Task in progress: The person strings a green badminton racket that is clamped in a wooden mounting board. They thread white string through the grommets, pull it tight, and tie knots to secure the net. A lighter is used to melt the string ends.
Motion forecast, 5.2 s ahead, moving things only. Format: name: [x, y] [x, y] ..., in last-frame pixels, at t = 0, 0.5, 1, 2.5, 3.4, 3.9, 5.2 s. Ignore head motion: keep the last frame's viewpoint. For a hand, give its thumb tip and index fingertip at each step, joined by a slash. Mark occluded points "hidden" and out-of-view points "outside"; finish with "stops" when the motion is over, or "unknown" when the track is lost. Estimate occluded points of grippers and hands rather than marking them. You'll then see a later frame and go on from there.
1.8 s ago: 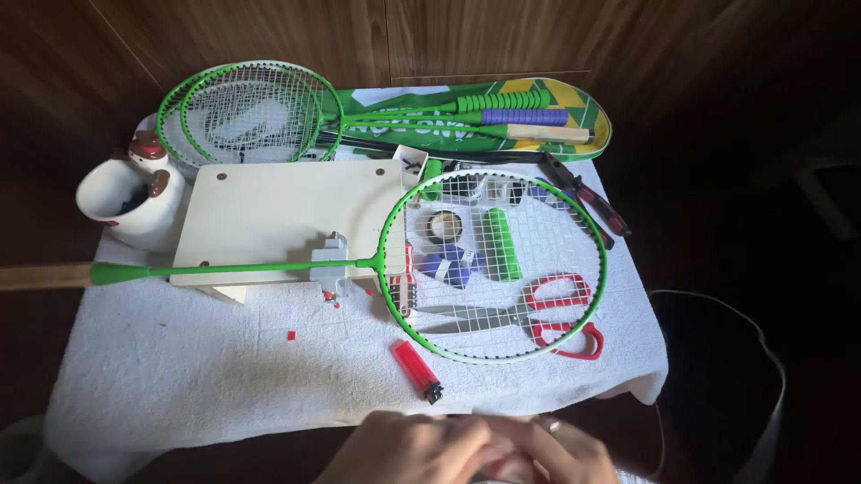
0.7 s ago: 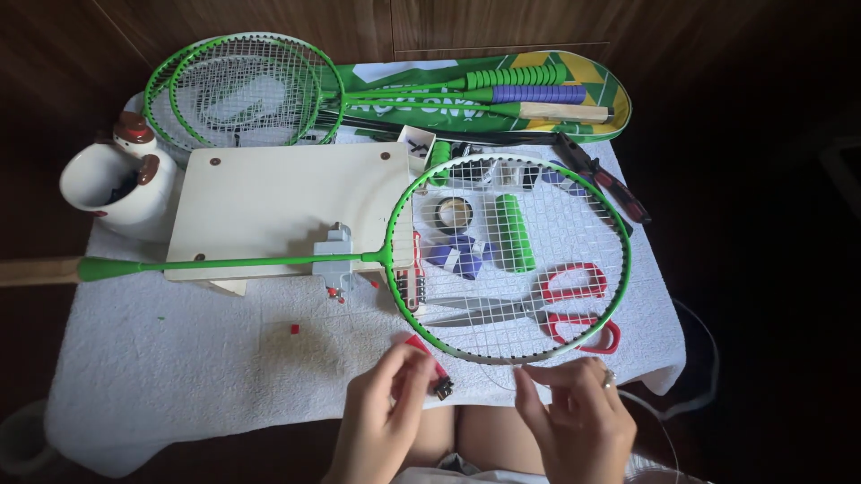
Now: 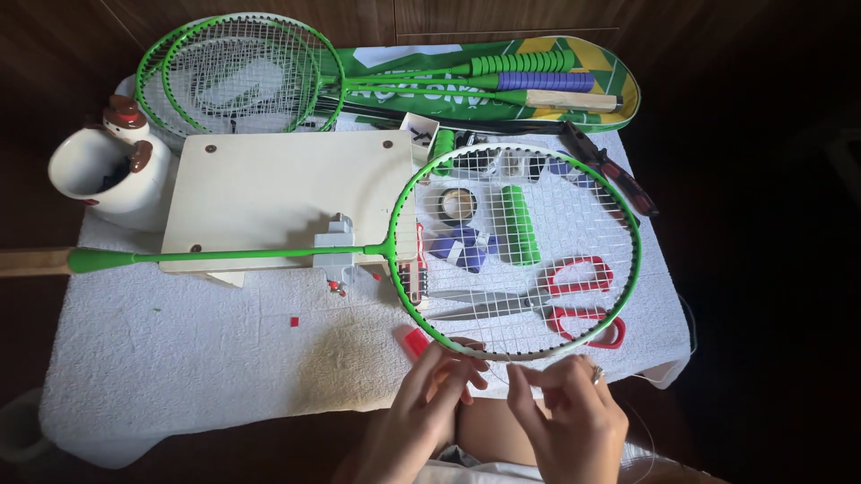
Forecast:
white racket string: [500, 378] [485, 379] [476, 373] [474, 367] [478, 367] [482, 364] [495, 370]
left hand: [462, 368]/[475, 351] [455, 363]/[469, 356] [458, 374]/[468, 362] [471, 347]/[475, 348] [474, 344]/[476, 343] [472, 344]/[482, 339] [467, 348]/[459, 317]
right hand: [510, 373]/[529, 380] [484, 392]/[503, 397] [469, 382]/[494, 398] [481, 376]/[492, 366] [486, 381]/[497, 369] [488, 379]/[503, 365] [501, 308]/[499, 278]

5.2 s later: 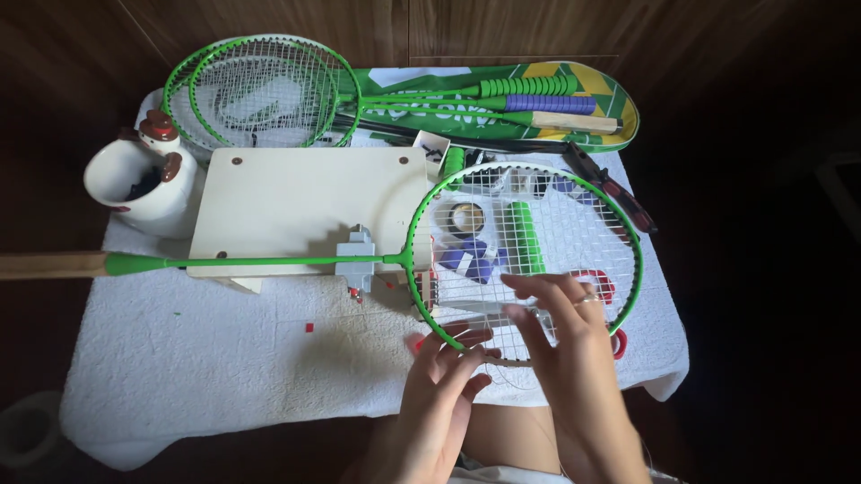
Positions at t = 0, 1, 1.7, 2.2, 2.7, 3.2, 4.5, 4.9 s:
white racket string: [500, 374] [482, 355] [491, 368] [481, 321] [487, 320] [473, 327] [469, 326] [466, 314]
left hand: [474, 352]/[467, 323] [470, 363]/[464, 321] [461, 356]/[467, 327] [458, 356]/[462, 345] [457, 346]/[468, 316] [458, 341]/[461, 313] [453, 343]/[450, 303] [447, 338]/[451, 293]
right hand: [507, 314]/[506, 286] [486, 348]/[477, 316] [485, 319]/[472, 306] [495, 294]/[481, 282] [489, 298]/[484, 283] [487, 324]/[472, 294] [475, 312]/[463, 278] [477, 286]/[477, 264]

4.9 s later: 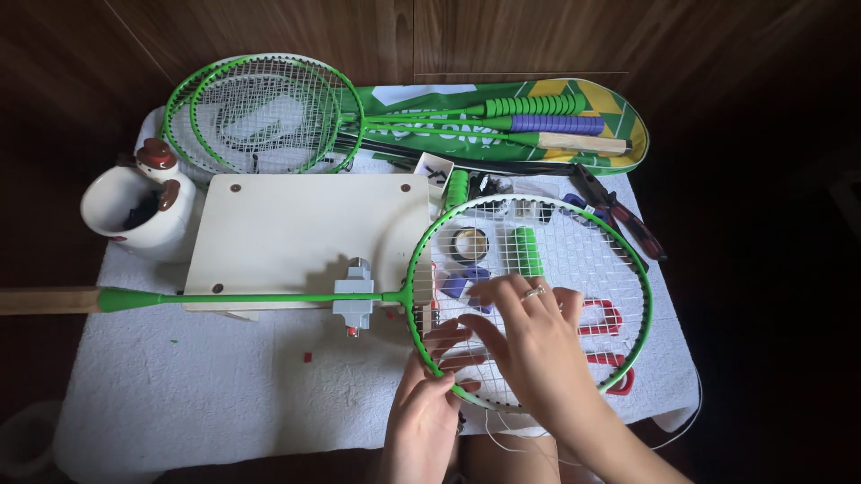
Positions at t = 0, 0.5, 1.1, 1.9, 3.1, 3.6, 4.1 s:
white racket string: [464, 352] [459, 356] [465, 349] [461, 346] [473, 338] [475, 338] [466, 341]
left hand: [444, 377]/[449, 324] [447, 386]/[443, 317] [439, 373]/[445, 314] [434, 362]/[444, 305] [432, 348]/[449, 298] [429, 346]/[451, 300] [429, 344]/[443, 295]
right hand: [475, 324]/[475, 301] [477, 352]/[457, 324] [475, 336]/[466, 309] [467, 324]/[465, 303] [478, 270]/[476, 259] [471, 266]/[471, 254] [467, 313]/[462, 289]

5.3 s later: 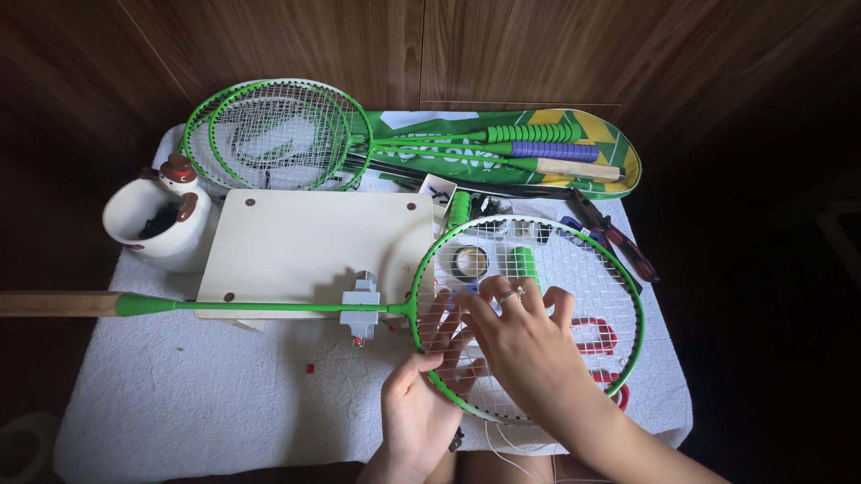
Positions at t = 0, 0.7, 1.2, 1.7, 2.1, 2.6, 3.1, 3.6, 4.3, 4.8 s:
white racket string: [468, 355] [467, 346] [468, 344] [470, 346] [467, 328] [484, 301] [485, 296] [470, 304] stops
left hand: [432, 355]/[446, 309] [438, 349]/[449, 302] [434, 344]/[448, 295] [431, 344]/[446, 291] [430, 326]/[457, 277] [423, 316]/[459, 267] [421, 308]/[458, 267] [418, 305]/[451, 266] [414, 298]/[454, 270] [413, 299]/[453, 272]
right hand: [477, 332]/[465, 291] [449, 297]/[442, 282] [458, 300]/[454, 279] [485, 313]/[454, 274] [467, 276]/[453, 259] [485, 230]/[482, 224] [480, 226]/[478, 223] [459, 266]/[460, 252] [481, 292]/[474, 263] [482, 300]/[473, 263]

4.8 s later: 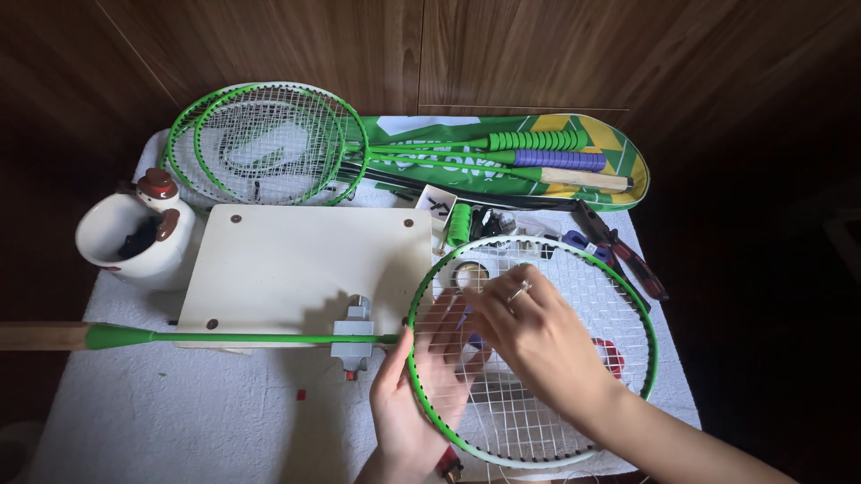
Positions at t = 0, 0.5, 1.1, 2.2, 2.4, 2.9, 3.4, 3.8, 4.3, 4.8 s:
white racket string: [468, 336] [465, 337] [468, 335] [484, 291] [482, 300] [462, 305] [467, 301] [458, 302] stops
left hand: [405, 327]/[448, 297] [401, 318]/[447, 287] [412, 327]/[452, 290] [414, 321]/[453, 269] [414, 319]/[452, 270] [413, 318]/[451, 279] [417, 327]/[464, 296] [414, 321]/[460, 278] stops
right hand: [479, 328]/[470, 288] [477, 335]/[469, 303] [476, 328]/[469, 298] [493, 229]/[496, 208] [496, 284]/[493, 267] [463, 272]/[457, 256] [482, 294]/[475, 262] [488, 301]/[467, 260] [476, 262]/[462, 247] [460, 271]/[455, 258]

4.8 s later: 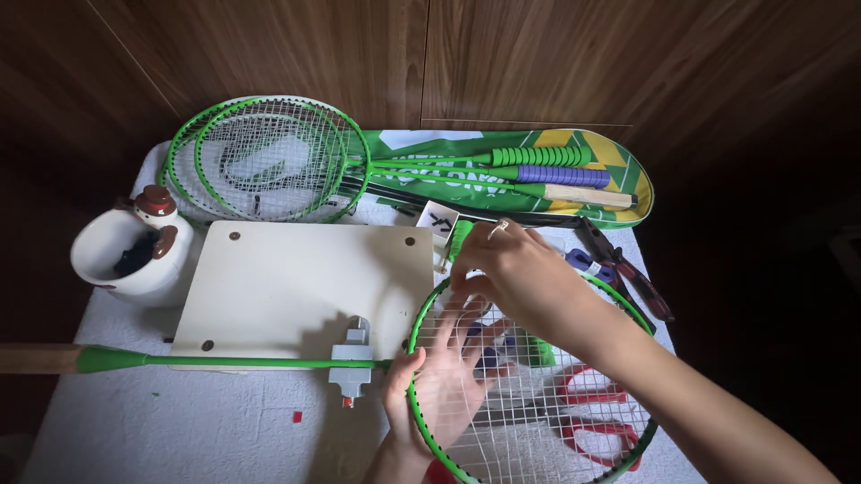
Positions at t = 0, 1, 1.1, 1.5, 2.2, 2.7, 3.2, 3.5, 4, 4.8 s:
white racket string: [457, 323] [476, 247] [483, 245] [481, 243] [478, 242] [475, 252] [473, 260] [470, 260] [469, 261] [463, 255]
left hand: [415, 354]/[467, 296] [455, 270]/[447, 228] [478, 252]/[483, 232] [475, 244]/[482, 237] [466, 216]/[461, 217] [463, 238]/[462, 232] [459, 236]/[459, 232] [457, 236]/[460, 232] [454, 245]/[455, 241] [449, 255]/[449, 255]
right hand: [462, 293]/[457, 280] [507, 260]/[492, 239] [494, 270]/[478, 243] [475, 257]/[473, 248] [487, 264]/[486, 261] [480, 281]/[497, 272] [479, 279]/[498, 271] [479, 276]/[495, 270] [473, 281]/[490, 270] [474, 277]/[483, 266]

